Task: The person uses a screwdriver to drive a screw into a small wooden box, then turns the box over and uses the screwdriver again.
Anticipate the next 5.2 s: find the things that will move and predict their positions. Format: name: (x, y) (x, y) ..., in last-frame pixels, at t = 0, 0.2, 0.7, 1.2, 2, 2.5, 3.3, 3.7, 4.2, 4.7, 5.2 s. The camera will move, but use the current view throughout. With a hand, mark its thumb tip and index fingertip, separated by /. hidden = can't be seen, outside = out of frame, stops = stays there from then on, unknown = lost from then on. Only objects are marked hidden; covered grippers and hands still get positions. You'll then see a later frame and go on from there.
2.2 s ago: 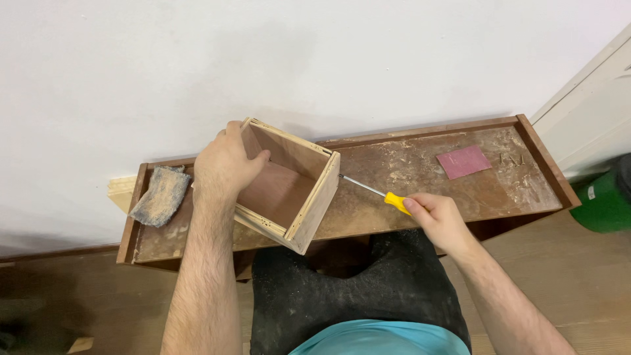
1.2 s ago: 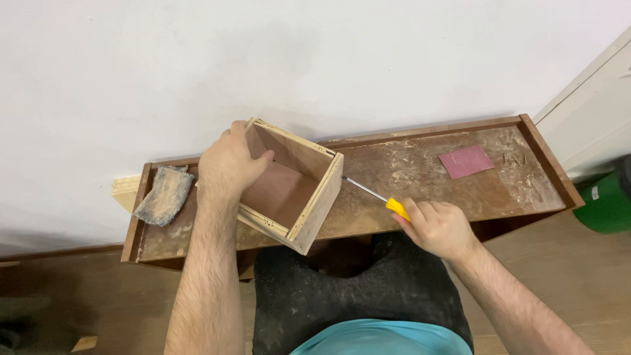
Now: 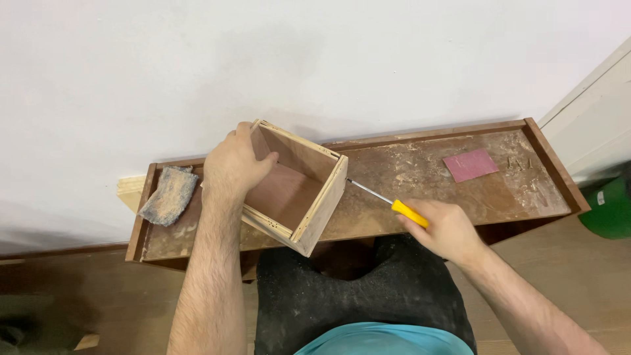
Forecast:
right hand: (402, 218)/(403, 203) (405, 208)/(397, 218) (403, 210)/(398, 215) (401, 216)/(398, 216) (405, 220)/(407, 204) (406, 223)/(408, 206) (405, 219)/(410, 204) (400, 218)/(403, 219) (406, 222)/(408, 209) stops

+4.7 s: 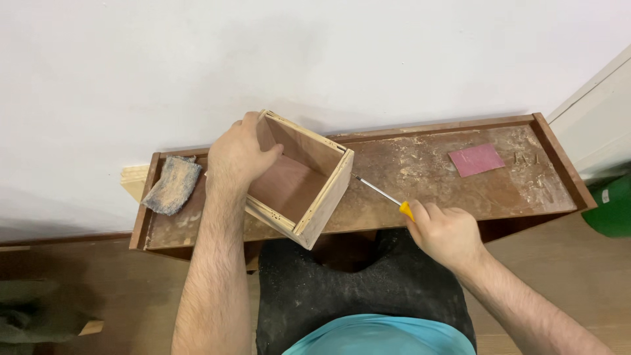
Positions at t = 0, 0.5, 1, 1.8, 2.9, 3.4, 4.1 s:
yellow-handled screwdriver: (402, 205) (404, 204) (405, 209) (282, 340) hidden hidden hidden
left hand: (278, 149)/(257, 121) (278, 149)/(256, 121) (278, 149)/(257, 121) (278, 150)/(257, 125) (308, 232)/(295, 214) (314, 228)/(290, 235) (319, 226)/(294, 232)
right hand: (411, 217)/(415, 206) (411, 215)/(415, 204) (410, 220)/(415, 207) (312, 297)/(300, 285) outside (361, 193)/(356, 206) (360, 179)/(356, 189)

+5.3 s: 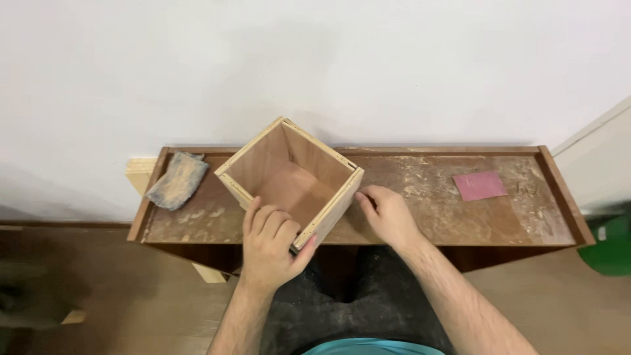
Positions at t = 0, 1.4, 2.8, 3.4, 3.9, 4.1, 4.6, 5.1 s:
yellow-handled screwdriver: hidden hidden hidden hidden hidden hidden (395, 261) (411, 230)
left hand: (316, 236)/(297, 234) (311, 235)/(292, 240) (312, 234)/(298, 235) (318, 232)/(303, 228) (316, 234)/(301, 231) (315, 237)/(300, 234) (311, 201)/(299, 196) (308, 145)/(282, 115)
right hand: (360, 195)/(359, 198) (360, 195)/(363, 207) (249, 247)/(264, 242) (144, 293)/(164, 281) unknown

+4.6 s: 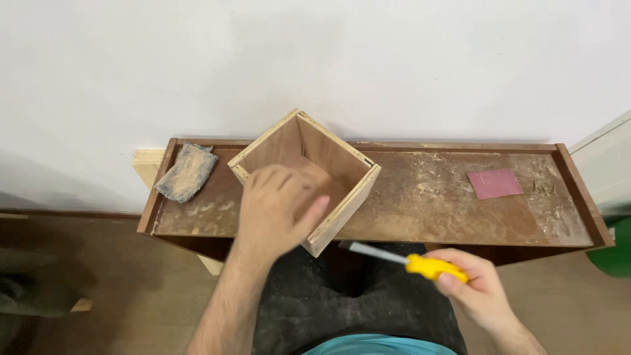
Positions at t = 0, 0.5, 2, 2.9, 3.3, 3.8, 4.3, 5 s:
yellow-handled screwdriver: (408, 261) (422, 230) (424, 230) (419, 238) (417, 238) (424, 234) (455, 217) (565, 212)
small metal screw: hidden (373, 193) (374, 194) (374, 195) (373, 194) (375, 194) (414, 181) (526, 178)
left hand: (325, 197)/(313, 191) (321, 139)/(295, 108) (319, 145)/(295, 109) (317, 147)/(295, 111) stops
right hand: (438, 279)/(425, 260) (445, 244)/(436, 240) (434, 242)/(430, 240) (435, 243)/(419, 247) (432, 246)/(424, 242) (428, 250)/(432, 239) (458, 233)/(464, 222) (568, 223)/(575, 217)

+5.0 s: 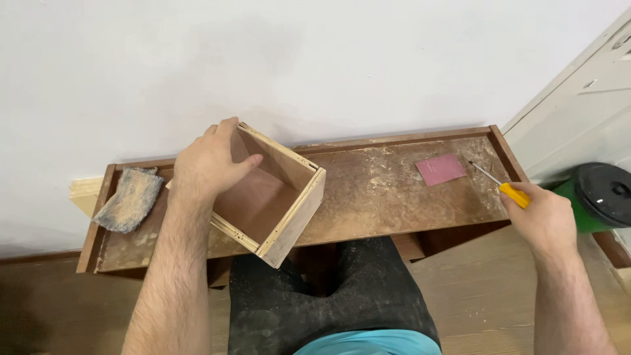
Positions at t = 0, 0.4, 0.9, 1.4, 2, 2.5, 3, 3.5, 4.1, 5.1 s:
yellow-handled screwdriver: (502, 185) (499, 191) (496, 204) (506, 201) (472, 193) (494, 178) (461, 178) (460, 177) (481, 156) (363, 228)
small metal screw: (466, 159) (466, 162) (466, 168) (470, 172) hidden hidden hidden hidden hidden hidden
right hand: (505, 195)/(512, 189) (503, 197)/(507, 199) (496, 208)/(503, 223) (517, 213)/(522, 209) (478, 202)/(476, 202) (494, 185)/(492, 189) (460, 192)/(466, 186) (456, 195)/(463, 188) (468, 170)/(480, 161) (374, 234)/(369, 234)

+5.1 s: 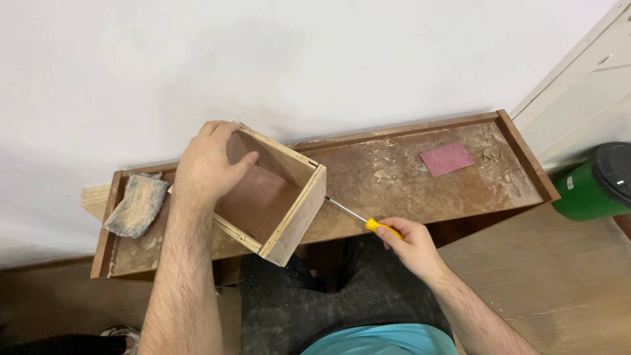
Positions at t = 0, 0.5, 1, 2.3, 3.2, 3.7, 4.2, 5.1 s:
right hand: (380, 229)/(375, 228) (380, 238)/(381, 222) (378, 242)/(376, 225) (384, 236)/(386, 223) (385, 244)/(387, 226) (387, 238)/(386, 232) (385, 247)/(381, 240) (386, 239)/(382, 237)

